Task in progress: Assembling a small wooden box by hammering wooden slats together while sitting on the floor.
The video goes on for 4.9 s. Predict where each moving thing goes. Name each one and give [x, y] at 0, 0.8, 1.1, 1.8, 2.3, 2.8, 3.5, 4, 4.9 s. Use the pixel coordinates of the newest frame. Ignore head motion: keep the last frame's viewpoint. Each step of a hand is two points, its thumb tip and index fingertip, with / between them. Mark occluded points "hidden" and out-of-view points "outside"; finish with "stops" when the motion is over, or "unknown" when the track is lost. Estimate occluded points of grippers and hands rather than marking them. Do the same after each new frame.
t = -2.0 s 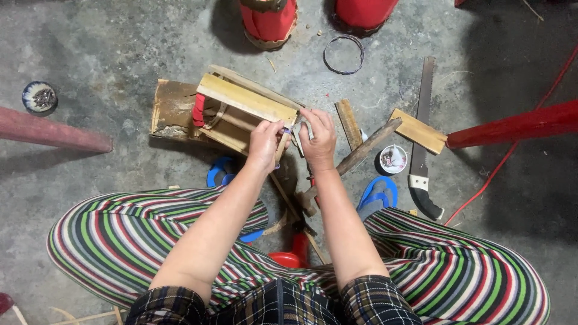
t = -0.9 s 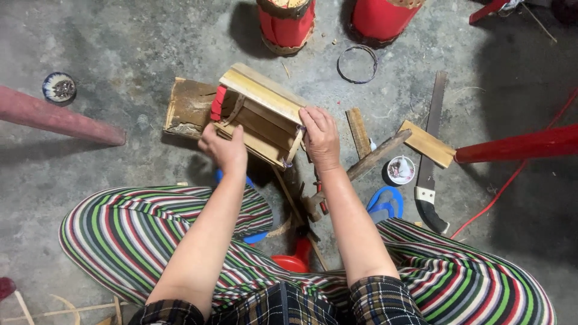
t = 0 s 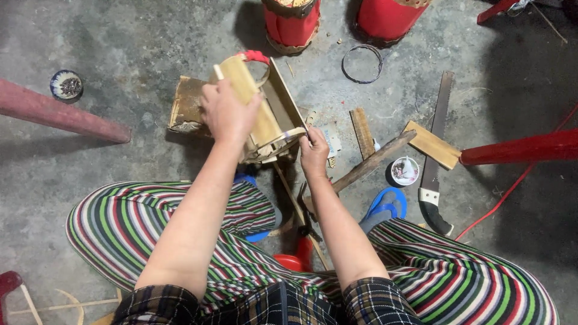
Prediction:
wooden slatted box frame: [260, 107] [288, 104] [265, 103] [273, 103] [274, 100] [274, 102] [276, 100] [273, 97] [270, 100]
left hand: [257, 97]/[231, 84] [307, 120]/[301, 96] [287, 114]/[280, 94] [299, 117]/[290, 98] [306, 111]/[297, 91] [302, 114]/[294, 94] [305, 119]/[295, 96] [306, 148]/[308, 133] [296, 168]/[296, 154]
right hand: [303, 134]/[302, 126] [308, 142]/[305, 141] [291, 139]/[287, 141] [315, 141]/[310, 135] [306, 137]/[303, 134] [311, 124]/[305, 135] [312, 133]/[302, 134] [308, 137]/[304, 136] [298, 135]/[300, 135]

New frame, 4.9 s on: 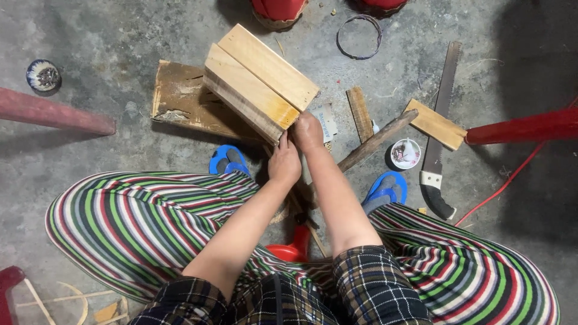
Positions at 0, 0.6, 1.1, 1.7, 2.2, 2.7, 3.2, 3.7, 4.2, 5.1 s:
claw hammer with long wooden handle: [362, 152] [362, 152] [362, 152] [362, 152] [362, 152] [361, 150] [377, 164] [352, 159] [356, 156] [322, 174]
left hand: [290, 156]/[289, 140] [293, 144]/[288, 132] [295, 142]/[286, 129] [290, 143]/[285, 126] [288, 144]/[286, 130] [299, 145]/[291, 122] [299, 145]/[291, 122] [297, 145]/[292, 122] [295, 145]/[292, 122] [292, 136]/[290, 137]
right hand: [291, 120]/[293, 119] [292, 122]/[294, 120] [289, 122]/[291, 117] [285, 121]/[287, 118] [289, 119]/[290, 115] [330, 150]/[328, 147] [355, 168]/[349, 168] [339, 164]/[348, 158] [342, 154]/[354, 146] [309, 163]/[316, 154]

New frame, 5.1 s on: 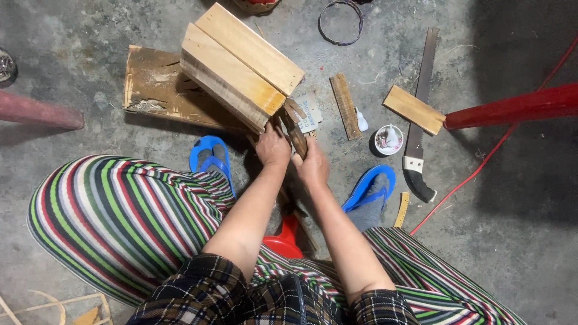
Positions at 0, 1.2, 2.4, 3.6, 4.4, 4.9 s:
claw hammer with long wooden handle: [310, 164] [322, 176] [329, 166] stops
left hand: [276, 127]/[274, 128] [286, 138]/[276, 112] [268, 139]/[268, 132] [269, 139]/[269, 128] [277, 133]/[275, 133] [276, 136]/[277, 133]
right hand: [295, 154]/[302, 144] [312, 158]/[318, 153] [275, 100]/[277, 106] [278, 105]/[279, 99] [273, 102]/[277, 100] [270, 103]/[274, 100]

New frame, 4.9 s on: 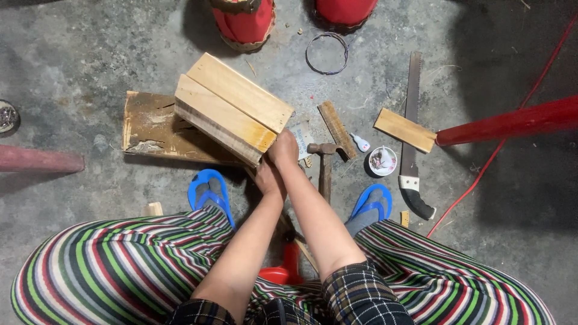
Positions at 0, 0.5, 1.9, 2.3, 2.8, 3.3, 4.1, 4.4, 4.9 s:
claw hammer with long wooden handle: [325, 191] [325, 191] [297, 197] [298, 198] [311, 193] [303, 189] stops
left hand: [272, 163]/[273, 160] [271, 163]/[271, 157] [276, 158]/[277, 163] [277, 158]/[270, 149] [275, 164]/[275, 150] [282, 165]/[274, 147] [278, 164]/[273, 143] stops
right hand: [264, 133]/[268, 130] [268, 140]/[272, 134] [289, 176]/[297, 155] [289, 177]/[297, 156] [298, 170]/[298, 167] [289, 156]/[297, 157] stops

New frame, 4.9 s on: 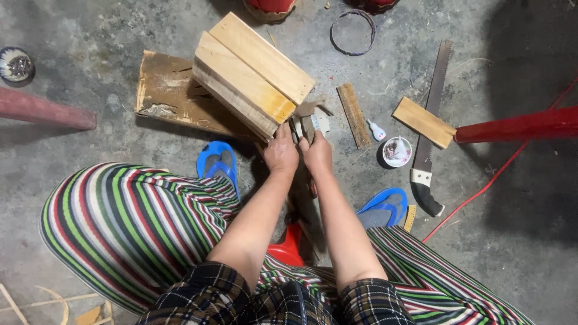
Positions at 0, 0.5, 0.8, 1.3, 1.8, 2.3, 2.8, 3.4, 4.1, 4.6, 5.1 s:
left hand: [292, 144]/[286, 122] [292, 146]/[285, 122] [290, 144]/[285, 121] [290, 143]/[285, 121] [286, 142]/[284, 120] [287, 141]/[286, 119] [288, 141]/[286, 120] [288, 142]/[286, 120] [289, 145]/[283, 124] [291, 148]/[286, 135] [284, 153]/[288, 141]
right hand: [300, 137]/[309, 138] [301, 136]/[310, 137] [301, 136]/[310, 138] [302, 134]/[310, 137] [301, 134]/[311, 135] [300, 133]/[311, 135] [299, 135]/[308, 136] [300, 135]/[311, 137] [303, 149]/[316, 136] [298, 145]/[310, 129] [296, 148]/[307, 131]

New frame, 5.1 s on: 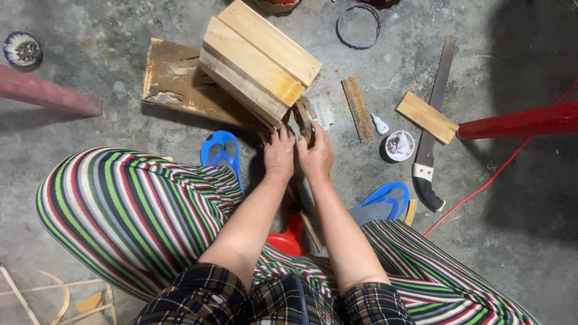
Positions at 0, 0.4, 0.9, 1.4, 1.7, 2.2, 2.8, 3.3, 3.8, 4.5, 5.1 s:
wooden slatted box frame: [258, 62] [260, 64] [258, 63] [257, 63] [258, 64] [257, 65] [257, 66] [256, 66] [258, 66] [270, 71] [253, 67]
claw hammer with long wooden handle: [309, 167] [319, 171] [318, 163] [317, 159] [318, 159] [316, 162] [326, 172] [331, 188] [336, 173] stops
left hand: [287, 144]/[291, 133] [294, 142]/[292, 131] [294, 143]/[290, 129] [292, 142]/[290, 132] [293, 145]/[290, 134] [292, 147]/[290, 135] [296, 144]/[294, 143] [268, 39]/[270, 49] [238, 25]/[220, 27] [249, 37]/[235, 32] [212, 30]/[210, 35]
right hand: [299, 139]/[310, 122] [306, 134]/[312, 130] [302, 129]/[307, 127] [300, 123]/[304, 125] [302, 124]/[308, 124] [301, 127]/[307, 127] [322, 135]/[328, 133] [334, 139]/[332, 134] [292, 106]/[293, 99] [294, 101]/[295, 96] [300, 95]/[301, 96]

